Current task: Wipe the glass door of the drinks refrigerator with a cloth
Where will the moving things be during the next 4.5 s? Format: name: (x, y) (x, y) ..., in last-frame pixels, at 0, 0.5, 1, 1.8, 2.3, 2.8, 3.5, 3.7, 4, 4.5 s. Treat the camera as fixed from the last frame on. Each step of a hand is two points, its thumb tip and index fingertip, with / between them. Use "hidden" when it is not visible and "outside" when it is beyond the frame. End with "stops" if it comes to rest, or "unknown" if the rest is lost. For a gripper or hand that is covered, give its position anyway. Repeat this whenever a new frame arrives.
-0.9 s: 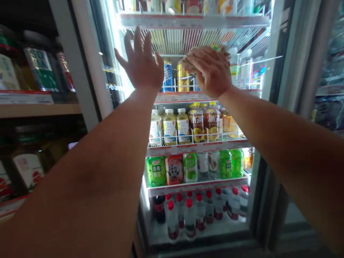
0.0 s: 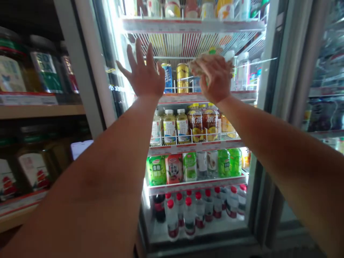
crumpled beige cloth: (211, 67) (211, 69) (224, 67) (207, 86) (206, 90) (208, 94) (219, 90) (206, 101) (222, 93) (223, 95)
left hand: (161, 69)/(152, 44) (169, 74)/(168, 51) (168, 75)/(163, 53) (167, 83)/(165, 60) (169, 87)/(166, 64) (169, 91)/(165, 68) (167, 97)/(165, 76) (165, 99)/(163, 77) (164, 102)/(165, 80) (167, 108)/(165, 87)
right hand: (202, 74)/(195, 59) (200, 77)/(194, 60) (214, 73)/(211, 55) (199, 93)/(191, 80) (200, 98)/(191, 85) (202, 101)/(194, 88) (212, 97)/(208, 82) (199, 110)/(190, 96) (215, 99)/(212, 83) (215, 103)/(214, 87)

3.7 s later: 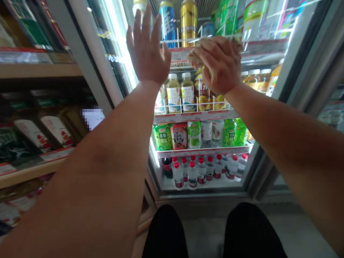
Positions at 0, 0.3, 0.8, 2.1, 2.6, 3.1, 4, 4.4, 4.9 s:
crumpled beige cloth: (214, 52) (237, 39) (238, 43) (218, 69) (216, 74) (223, 74) (194, 48) (223, 27) (223, 41)
left hand: (164, 53)/(160, 17) (164, 57)/(162, 22) (167, 66)/(163, 35) (172, 83)/(164, 57) (173, 88)/(168, 63) (174, 92)/(169, 68) (172, 95)/(172, 73) stops
right hand: (205, 66)/(194, 46) (226, 50)/(225, 23) (226, 57)/(227, 30) (210, 79)/(202, 62) (208, 83)/(200, 66) (213, 82)/(207, 65) (187, 59)/(179, 39) (211, 43)/(209, 18) (212, 56)/(210, 30)

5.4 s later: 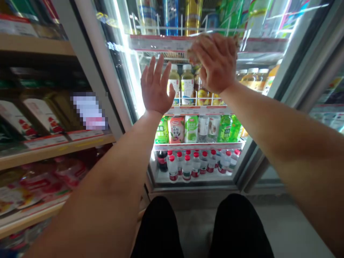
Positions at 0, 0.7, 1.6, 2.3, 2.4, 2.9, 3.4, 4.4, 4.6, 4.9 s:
crumpled beige cloth: (213, 49) (232, 44) (222, 57) (219, 60) (222, 59) (215, 70) (211, 78) (247, 55) (243, 65) (243, 85)
left hand: (174, 87)/(170, 64) (175, 88)/(170, 64) (173, 89)/(170, 66) (175, 91)/(169, 70) (175, 91)/(170, 70) (174, 92)/(169, 72) (175, 97)/(172, 73) (176, 96)/(172, 75) stops
right hand: (203, 61)/(197, 38) (220, 51)/(218, 31) (210, 66)/(205, 44) (209, 70)/(202, 50) (210, 71)/(202, 49) (206, 79)/(197, 62) (203, 87)/(194, 72) (236, 65)/(240, 40) (232, 75)/(234, 52) (229, 96)/(226, 78)

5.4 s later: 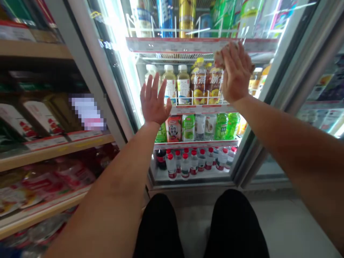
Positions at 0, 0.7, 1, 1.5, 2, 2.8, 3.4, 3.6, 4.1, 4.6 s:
crumpled beige cloth: (233, 60) (194, 65) (213, 40) (222, 45) (221, 52) (236, 76) (244, 83) (237, 87) (218, 78) (184, 79)
right hand: (224, 68)/(221, 50) (186, 71)/(177, 58) (200, 51)/(198, 31) (210, 53)/(211, 34) (210, 62)/(208, 43) (228, 83)/(227, 65) (235, 92)/(239, 74) (228, 96)/(225, 81) (209, 90)/(203, 74) (178, 93)/(168, 71)

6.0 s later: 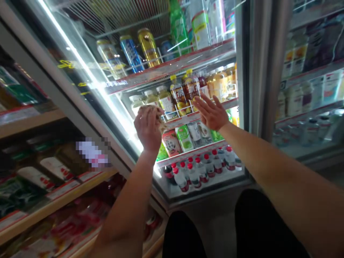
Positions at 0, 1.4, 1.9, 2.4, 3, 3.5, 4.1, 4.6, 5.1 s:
crumpled beige cloth: (152, 118) (167, 99) (157, 93) (161, 101) (171, 119) (155, 122) (125, 112) (126, 113) (147, 113)
left hand: (157, 124)/(159, 110) (172, 108)/(178, 104) (164, 106)/(169, 99) (165, 113)/(171, 106) (170, 126)/(179, 122) (155, 128)/(162, 122) (136, 125)/(137, 113) (138, 125)/(137, 113) (157, 126)/(159, 117)

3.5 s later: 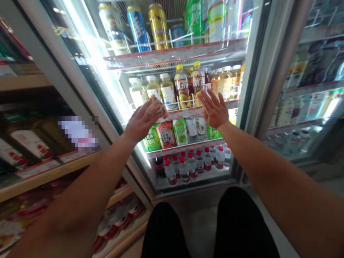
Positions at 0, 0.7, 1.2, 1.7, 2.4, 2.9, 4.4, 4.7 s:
crumpled beige cloth: (155, 110) (124, 92) (125, 93) (148, 98) (176, 107) (190, 92) (191, 115) (193, 106)
left hand: (154, 116)/(161, 111) (134, 108)/(137, 96) (136, 109)/(137, 96) (157, 114)/(160, 104) (176, 116)/(185, 109) (186, 102)/(188, 79) unknown
right hand: (204, 108)/(197, 94) (204, 108)/(197, 94) (204, 108)/(197, 94) (204, 108)/(197, 95) (205, 108)/(198, 95) (198, 114)/(194, 93) (186, 115)/(184, 109) (191, 109)/(183, 98)

